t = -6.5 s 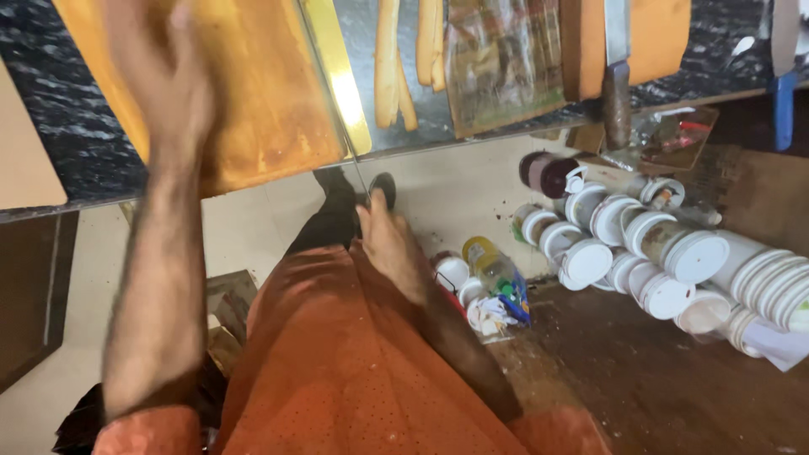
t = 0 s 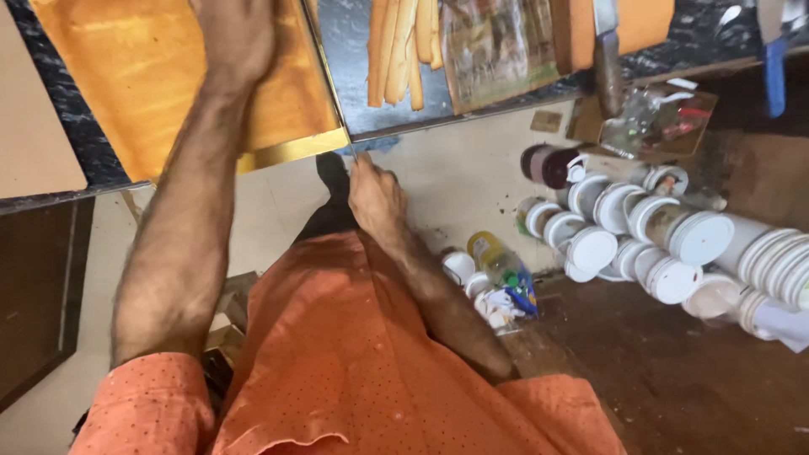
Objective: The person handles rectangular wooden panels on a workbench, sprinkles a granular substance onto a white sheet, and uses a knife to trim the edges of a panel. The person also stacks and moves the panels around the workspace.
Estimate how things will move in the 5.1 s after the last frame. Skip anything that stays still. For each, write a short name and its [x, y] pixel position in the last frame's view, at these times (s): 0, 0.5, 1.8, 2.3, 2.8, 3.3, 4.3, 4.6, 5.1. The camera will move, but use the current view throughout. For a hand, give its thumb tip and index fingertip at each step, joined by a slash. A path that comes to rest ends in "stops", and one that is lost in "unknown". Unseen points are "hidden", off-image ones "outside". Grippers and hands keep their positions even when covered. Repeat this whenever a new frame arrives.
large square sponge cake: [183, 63] [183, 63] [145, 87] [174, 72] stops
gold cake board: [291, 149] [291, 149] [291, 81] [305, 67] stops
long red-handled knife: [326, 76] [393, 48] [389, 40] [341, 58] [319, 101] [321, 104] [317, 85] [326, 110] [386, 63]
left hand: outside [117, 192]/[172, 185] [225, 201]/[266, 162] [269, 87]/[263, 60] [266, 37]/outside [266, 36]/[250, 5] [267, 38]/[248, 0] [265, 37]/outside [273, 42]/outside
right hand: [353, 168]/[359, 165] [400, 151]/[402, 147] [395, 182]/[405, 169] [341, 166]/[346, 151] [320, 181]/[329, 154] [326, 186]/[336, 158] [334, 170]/[339, 146] [338, 185]/[344, 162] [375, 150]/[391, 143]

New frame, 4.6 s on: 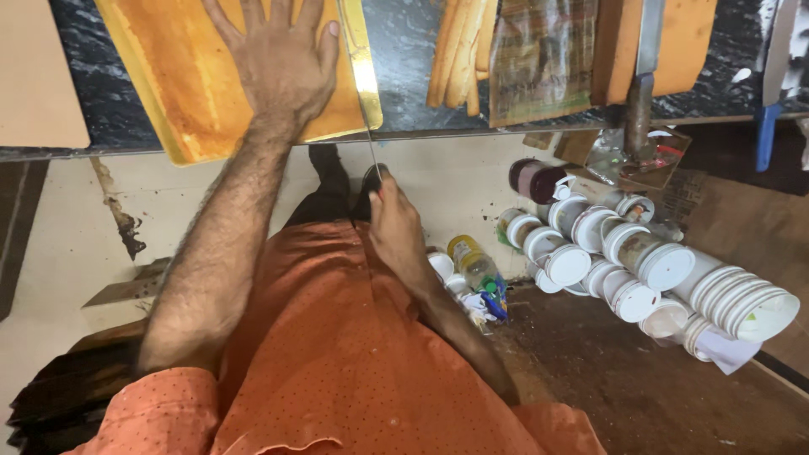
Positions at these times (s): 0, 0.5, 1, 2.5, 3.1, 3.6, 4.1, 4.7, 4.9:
large square sponge cake: [227, 61] [227, 61] [227, 61] [224, 0] [203, 7] outside outside [207, 7] [222, 16]
long red-handled knife: [363, 107] [428, 68] outside stops
left hand: [326, 27]/outside [335, 34]/outside [327, 23]/outside [149, 55]/outside [53, 27]/outside [91, 108]/[56, 41] outside [167, 78]/[79, 10] [175, 39]/outside
right hand: [370, 186]/[378, 164] [409, 155]/[424, 150] [313, 21]/outside outside outside [284, 53]/outside outside [261, 52]/outside [208, 50]/outside

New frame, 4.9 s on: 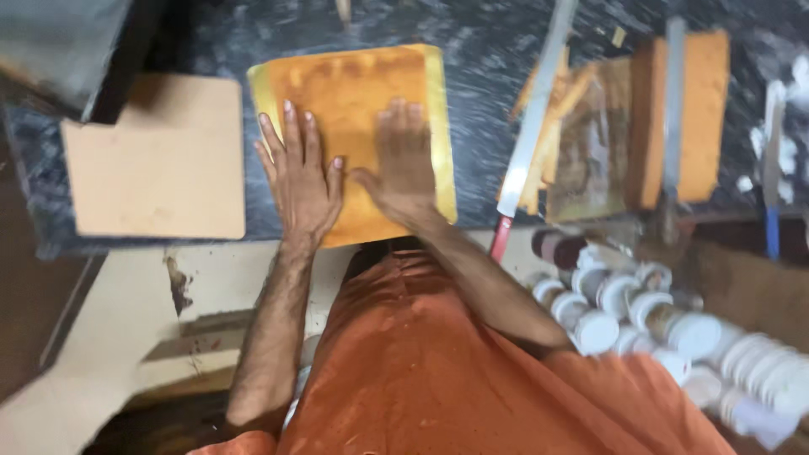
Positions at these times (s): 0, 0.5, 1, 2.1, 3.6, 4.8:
long dark-handled knife: [673, 124] [673, 124] [686, 133] [744, 78] stops
rectangular sponge cake slab: [680, 120] [680, 120] [680, 120] [807, 132] [361, 416] outside
browned baking paper sheet: [592, 142] [592, 142] [592, 142] hidden [343, 368] [274, 450]
left hand: [338, 162]/[305, 118] [363, 155]/[343, 112] [637, 175]/[619, 148] [803, 122]/[794, 88] outside/[360, 415] outside
right hand: [361, 170]/[392, 111] [526, 149]/[540, 122] [685, 219]/[720, 192] [749, 188]/[738, 178] [424, 449]/[366, 410] outside

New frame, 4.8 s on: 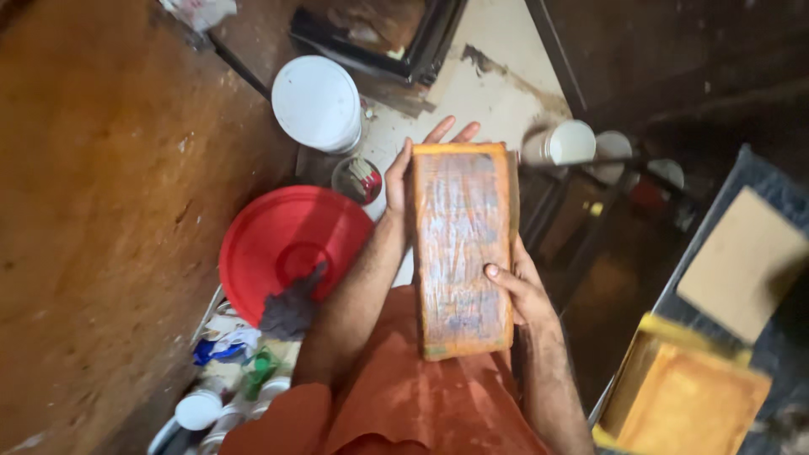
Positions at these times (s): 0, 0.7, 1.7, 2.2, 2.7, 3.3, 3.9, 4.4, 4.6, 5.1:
rectangular sponge cake slab: [463, 250] outside outside stops
grey-bottomed metal baking tray: hidden hidden outside outside [765, 237] outside outside outside outside hidden
black baking tray with paper liner: [373, 28] outside outside outside outside outside outside outside outside outside
left hand: [404, 137]/[449, 118] [367, 45]/[359, 57] [388, 57]/[395, 65] [358, 3]/[376, 52] [356, 24]/[364, 33] [342, 29]/[354, 30] [377, 74]/[364, 60] [359, 37]/[336, 44] outside [507, 118]/[505, 112]
right hand: [486, 267]/[492, 216] outside [712, 77]/[716, 64] outside outside outside outside outside outside outside

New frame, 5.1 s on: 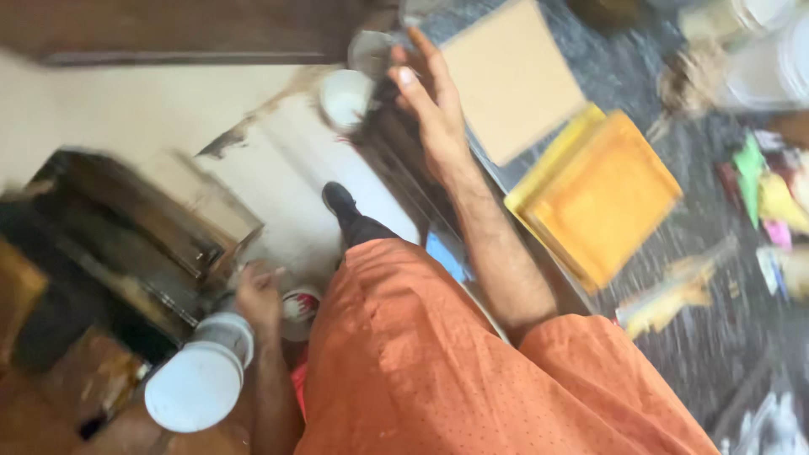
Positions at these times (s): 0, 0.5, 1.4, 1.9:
long red-handled knife: [676, 284] [676, 284] [676, 284] [654, 293]
tan square board: [512, 78] [512, 78] [474, 93] [497, 76]
left hand: [272, 266]/[267, 259] [412, 198]/[405, 178] [421, 150]/[454, 113] [533, 191]/[531, 202]
right hand: [406, 80]/[415, 41] [579, 206]/[597, 188] [673, 269]/[679, 261] [603, 324]/[633, 326]

